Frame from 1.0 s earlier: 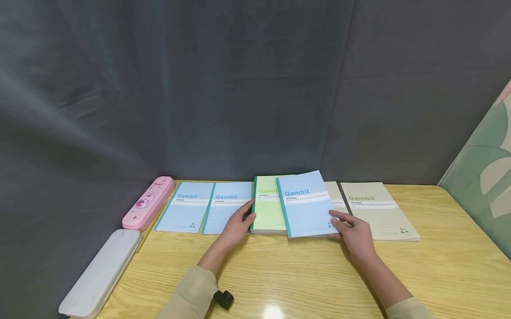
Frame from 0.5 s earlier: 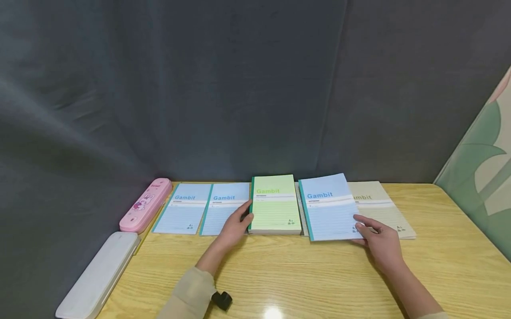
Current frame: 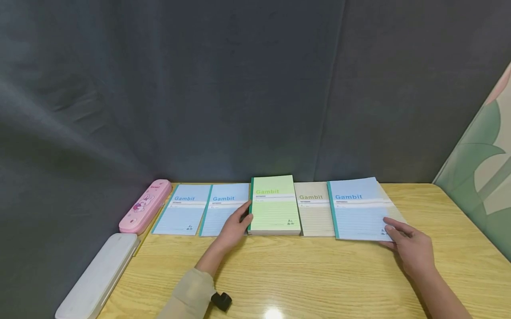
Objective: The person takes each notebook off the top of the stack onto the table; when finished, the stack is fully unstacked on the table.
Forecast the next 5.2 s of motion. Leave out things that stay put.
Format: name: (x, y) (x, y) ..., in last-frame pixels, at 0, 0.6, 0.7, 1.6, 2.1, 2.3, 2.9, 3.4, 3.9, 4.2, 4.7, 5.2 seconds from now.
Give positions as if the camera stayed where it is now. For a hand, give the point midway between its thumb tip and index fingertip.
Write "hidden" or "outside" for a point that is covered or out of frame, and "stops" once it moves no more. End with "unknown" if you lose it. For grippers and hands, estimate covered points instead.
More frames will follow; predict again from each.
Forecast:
blue notebook: (361, 208) (392, 211) (393, 211) (414, 211) (421, 207) stops
right hand: (391, 224) (427, 226) (428, 226) (453, 224) (464, 218) unknown

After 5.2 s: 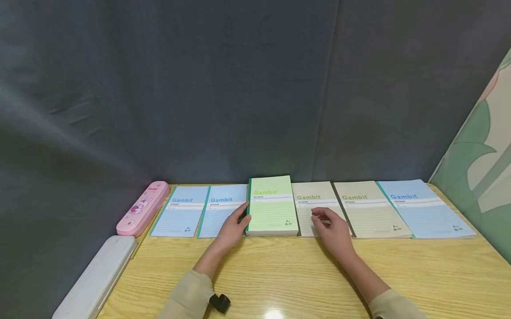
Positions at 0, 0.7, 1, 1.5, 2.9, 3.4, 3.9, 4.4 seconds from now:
green notebook: (271, 204) (272, 204) (272, 203) (275, 205) (286, 204) (305, 211) (333, 224) (361, 234)
right hand: (318, 214) (296, 210) (297, 213) (302, 212) (316, 210) (336, 219) (365, 232) (393, 246)

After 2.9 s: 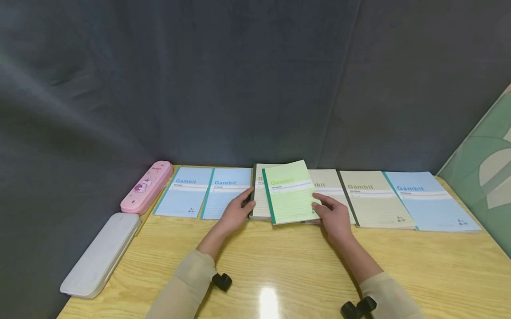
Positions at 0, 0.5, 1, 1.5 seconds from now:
green notebook: (291, 191) (310, 200) (337, 213) (364, 225)
right hand: (320, 199) (341, 209) (369, 223) (396, 238)

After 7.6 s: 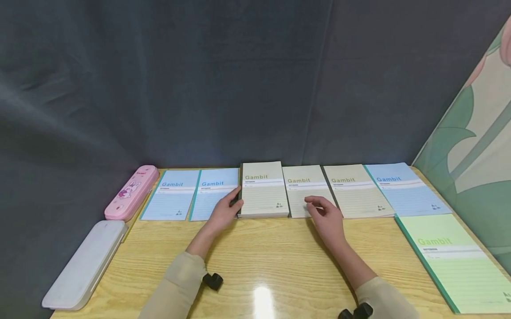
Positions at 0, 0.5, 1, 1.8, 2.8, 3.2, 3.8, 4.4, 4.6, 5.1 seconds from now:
beige notebook: (263, 188) (263, 188) (263, 187) (266, 187) (286, 194) (301, 201) (321, 215) (343, 228) (352, 233) (366, 242)
right hand: (312, 201) (301, 196) (289, 194) (290, 195) (312, 206) (327, 214) (350, 227) (373, 242) (384, 246) (401, 255)

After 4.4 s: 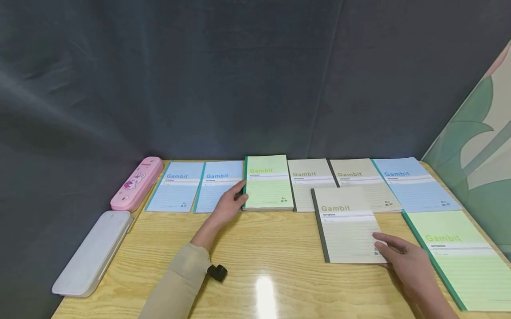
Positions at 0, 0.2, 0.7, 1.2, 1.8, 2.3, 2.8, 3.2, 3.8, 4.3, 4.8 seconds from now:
beige notebook: (349, 223) (358, 229) (373, 238) (387, 247) (398, 257) stops
right hand: (380, 238) (390, 242) (408, 252) (421, 264) (431, 280) unknown

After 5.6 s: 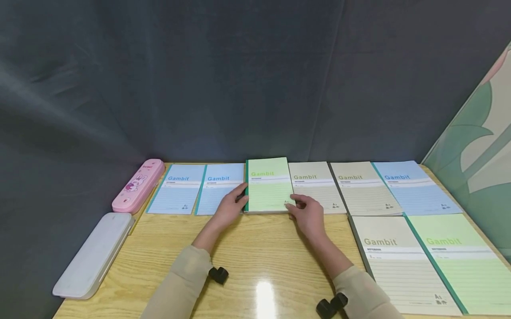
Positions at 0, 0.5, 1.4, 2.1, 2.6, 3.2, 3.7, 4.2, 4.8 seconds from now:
green notebook: (269, 184) (272, 188) (287, 207) (313, 231) (326, 246) (335, 258) stops
right hand: (294, 202) (298, 205) (315, 228) (345, 257) (357, 273) (368, 288) (369, 290) (370, 289) (349, 239)

